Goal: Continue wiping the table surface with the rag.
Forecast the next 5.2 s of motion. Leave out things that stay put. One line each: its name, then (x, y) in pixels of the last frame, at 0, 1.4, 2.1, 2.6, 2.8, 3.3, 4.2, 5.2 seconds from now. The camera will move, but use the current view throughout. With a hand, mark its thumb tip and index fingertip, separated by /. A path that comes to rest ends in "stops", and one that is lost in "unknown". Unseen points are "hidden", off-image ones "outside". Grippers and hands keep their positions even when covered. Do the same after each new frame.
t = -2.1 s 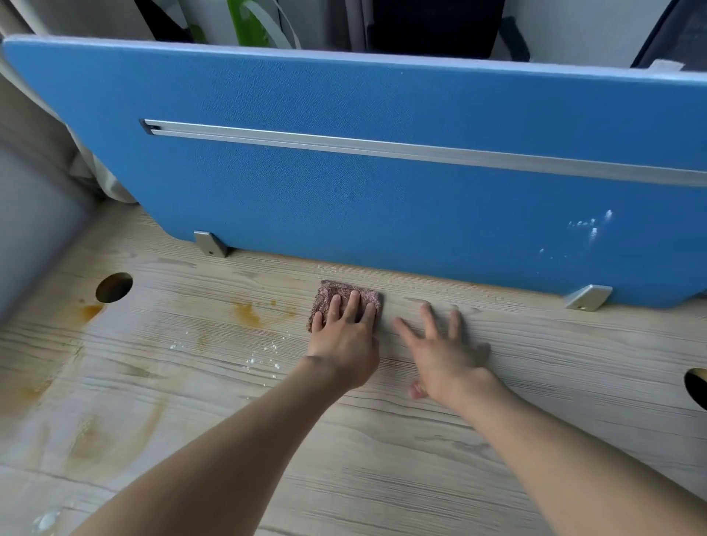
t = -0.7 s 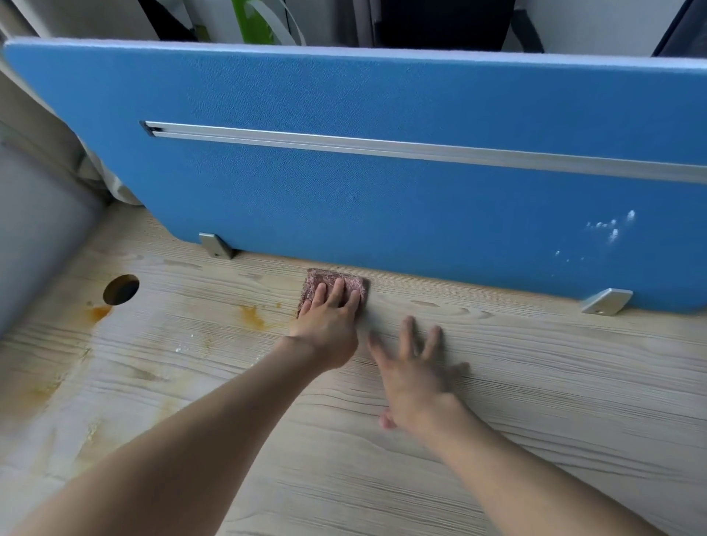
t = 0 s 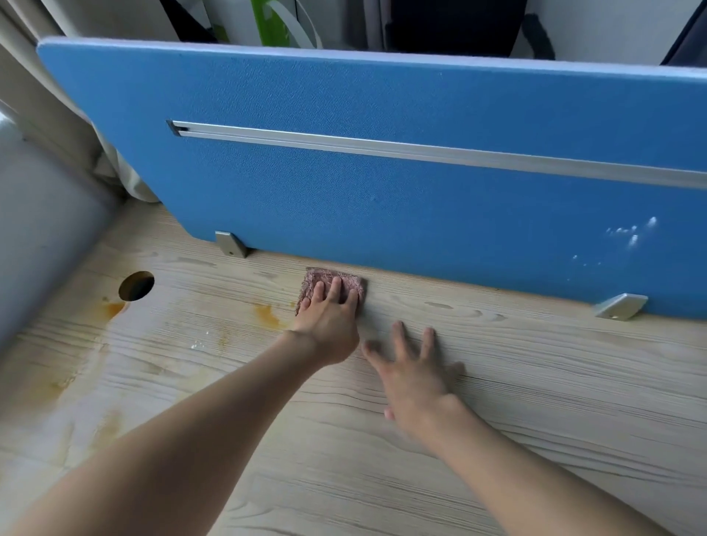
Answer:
reddish-brown rag: (331, 293) (314, 321) (305, 335) (296, 344) (296, 355) (281, 357) (265, 402) (245, 422)
left hand: (350, 323)/(354, 283) (324, 352)/(335, 310) (313, 371)/(327, 328) (309, 382)/(320, 339) (301, 394)/(314, 349) (294, 392)/(303, 349) (276, 445)/(291, 393) (259, 470)/(271, 411)
right hand: (395, 402)/(369, 341) (367, 445)/(346, 364) (369, 454)/(337, 372) (365, 465)/(342, 385) (345, 501)/(318, 403) (348, 495)/(316, 404) (335, 520)/(305, 420) outside/(295, 454)

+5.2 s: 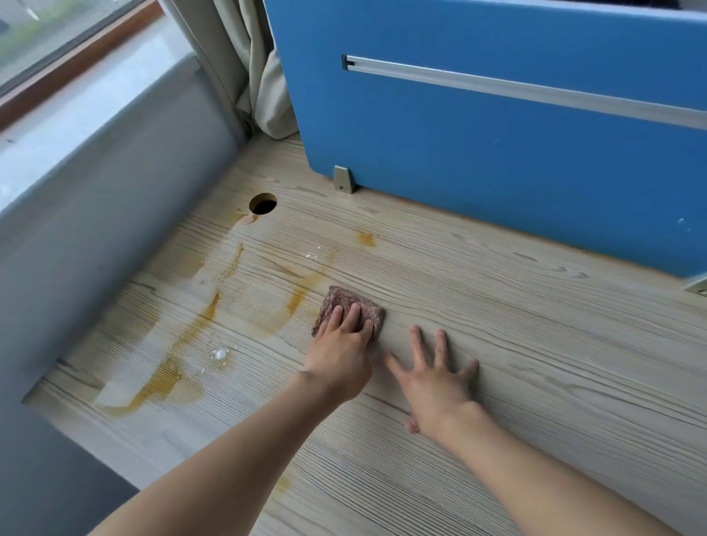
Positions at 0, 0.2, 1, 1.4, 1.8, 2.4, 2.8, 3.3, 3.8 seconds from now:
reddish-brown rag: (350, 315) (347, 316) (341, 333) (333, 343) (325, 343) (318, 358) (311, 374) (293, 376) (287, 398)
left hand: (359, 350)/(369, 313) (349, 346)/(365, 311) (350, 359)/(360, 328) (335, 377)/(350, 336) (330, 377)/(345, 336) (334, 397)/(341, 352) (326, 418)/(336, 369) (314, 410)/(316, 367) (310, 433)/(312, 388)
right hand: (409, 424)/(385, 349) (409, 421)/(385, 349) (393, 434)/(370, 358) (393, 448)/(361, 373) (394, 451)/(360, 371) (385, 473)/(349, 391) (386, 469)/(347, 390) (378, 499)/(333, 419) (379, 493)/(332, 416)

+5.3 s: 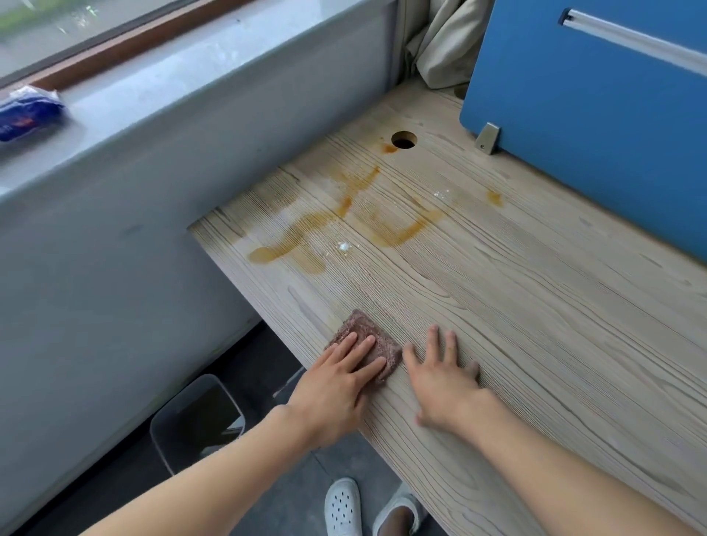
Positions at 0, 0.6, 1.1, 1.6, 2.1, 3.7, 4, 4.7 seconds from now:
reddish-brown rag: (365, 347) (342, 345) (329, 334) (321, 314) (312, 308) (328, 281) (336, 291) (356, 287)
left hand: (371, 383)/(384, 349) (359, 380)/(365, 349) (338, 371)/(348, 337) (299, 309)/(318, 308) (280, 289)/(286, 309) unknown
right hand: (422, 406)/(409, 341) (425, 405)/(411, 341) (423, 407)/(408, 340) (369, 330)/(373, 296) (285, 337)/(292, 296) (308, 307)/(313, 268) (319, 317)/(324, 281) (340, 311)/(343, 280)

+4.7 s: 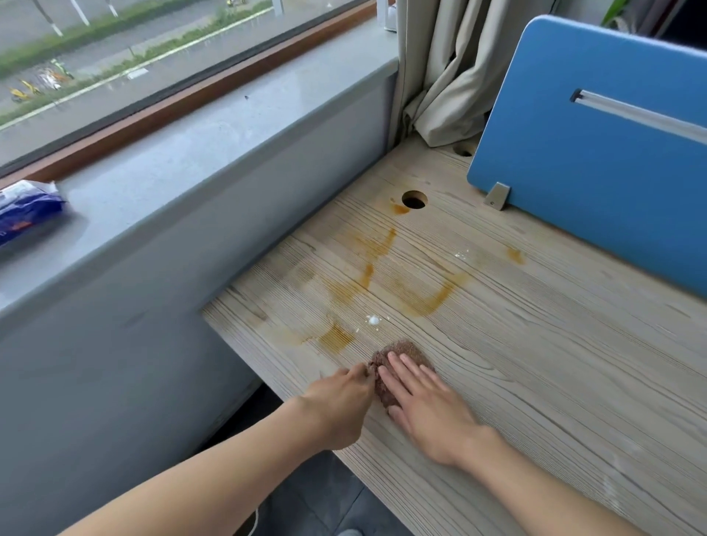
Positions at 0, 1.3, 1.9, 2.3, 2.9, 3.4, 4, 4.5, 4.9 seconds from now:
reddish-brown rag: (400, 371) (413, 335) (422, 317) (425, 312) (424, 300) (431, 304) (435, 296) (437, 278) (440, 271)
left hand: (347, 406)/(367, 377) (370, 395)/(378, 387) (436, 354)/(429, 310) (455, 358)/(436, 310) (452, 347)/(443, 300) (447, 354)/(448, 305) (459, 340)/(451, 296) (461, 307)/(451, 276) (461, 305)/(458, 272)
right hand: (391, 405)/(381, 362) (428, 365)/(398, 318) (471, 375)/(471, 322) (474, 378)/(472, 321) (479, 378)/(479, 310) (491, 371)/(484, 302) (491, 360)/(489, 293) (495, 353)/(500, 286) (499, 347)/(503, 283)

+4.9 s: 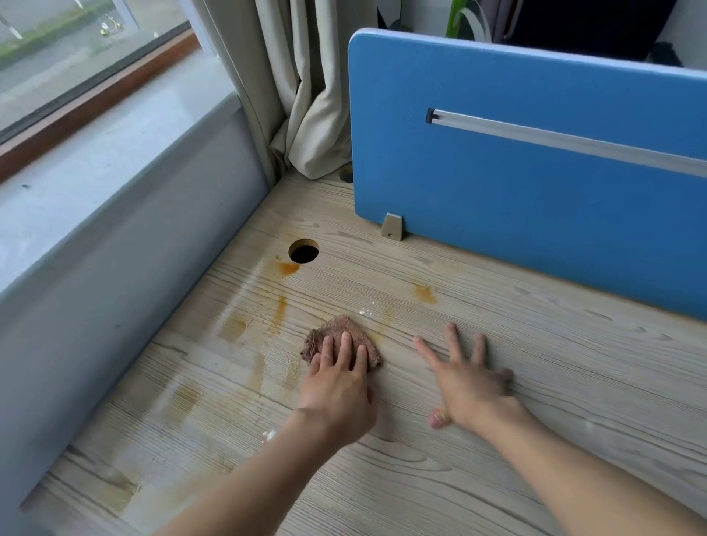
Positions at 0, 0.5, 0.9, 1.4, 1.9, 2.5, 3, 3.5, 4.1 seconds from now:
reddish-brown rag: (341, 345) (351, 348) (355, 329) (367, 329) (369, 306) (386, 301) (409, 305) (411, 285) (422, 271)
left hand: (373, 384)/(364, 337) (375, 385)/(370, 339) (384, 368)/(375, 323) (398, 375)/(387, 326) (402, 342)/(388, 301) (409, 335)/(405, 296) (437, 344)/(429, 302) (435, 315)/(431, 283) (441, 302)/(441, 270)
right hand: (429, 420)/(418, 334) (432, 403)/(426, 318) (437, 395)/(431, 319) (436, 394)/(432, 319) (450, 382)/(443, 313) (459, 381)/(455, 306) (466, 376)/(465, 307) stops

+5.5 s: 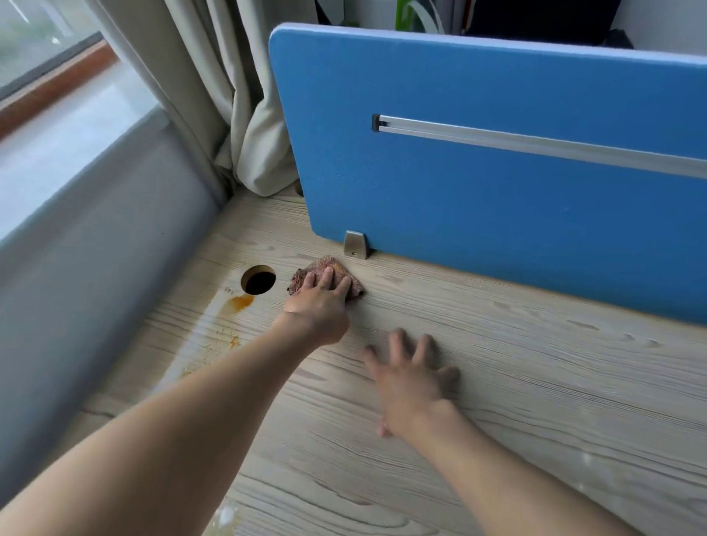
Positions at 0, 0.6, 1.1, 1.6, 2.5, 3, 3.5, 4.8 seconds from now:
reddish-brown rag: (326, 281) (314, 290) (315, 312) (306, 313) (305, 358) (290, 357) (280, 371) (268, 435)
left hand: (336, 310)/(347, 273) (333, 325)/(337, 283) (329, 350)/(335, 305) (321, 346)/(327, 302) (321, 401)/(327, 346) (299, 400)/(311, 343) (300, 413)/(304, 357) (280, 486)/(289, 411)
right hand: (380, 437)/(367, 349) (383, 431)/(368, 352) (382, 432)/(366, 351) (384, 429)/(368, 348) (373, 469)/(342, 376) (375, 464)/(339, 380) (374, 499)/(327, 405) (371, 531)/(314, 443)

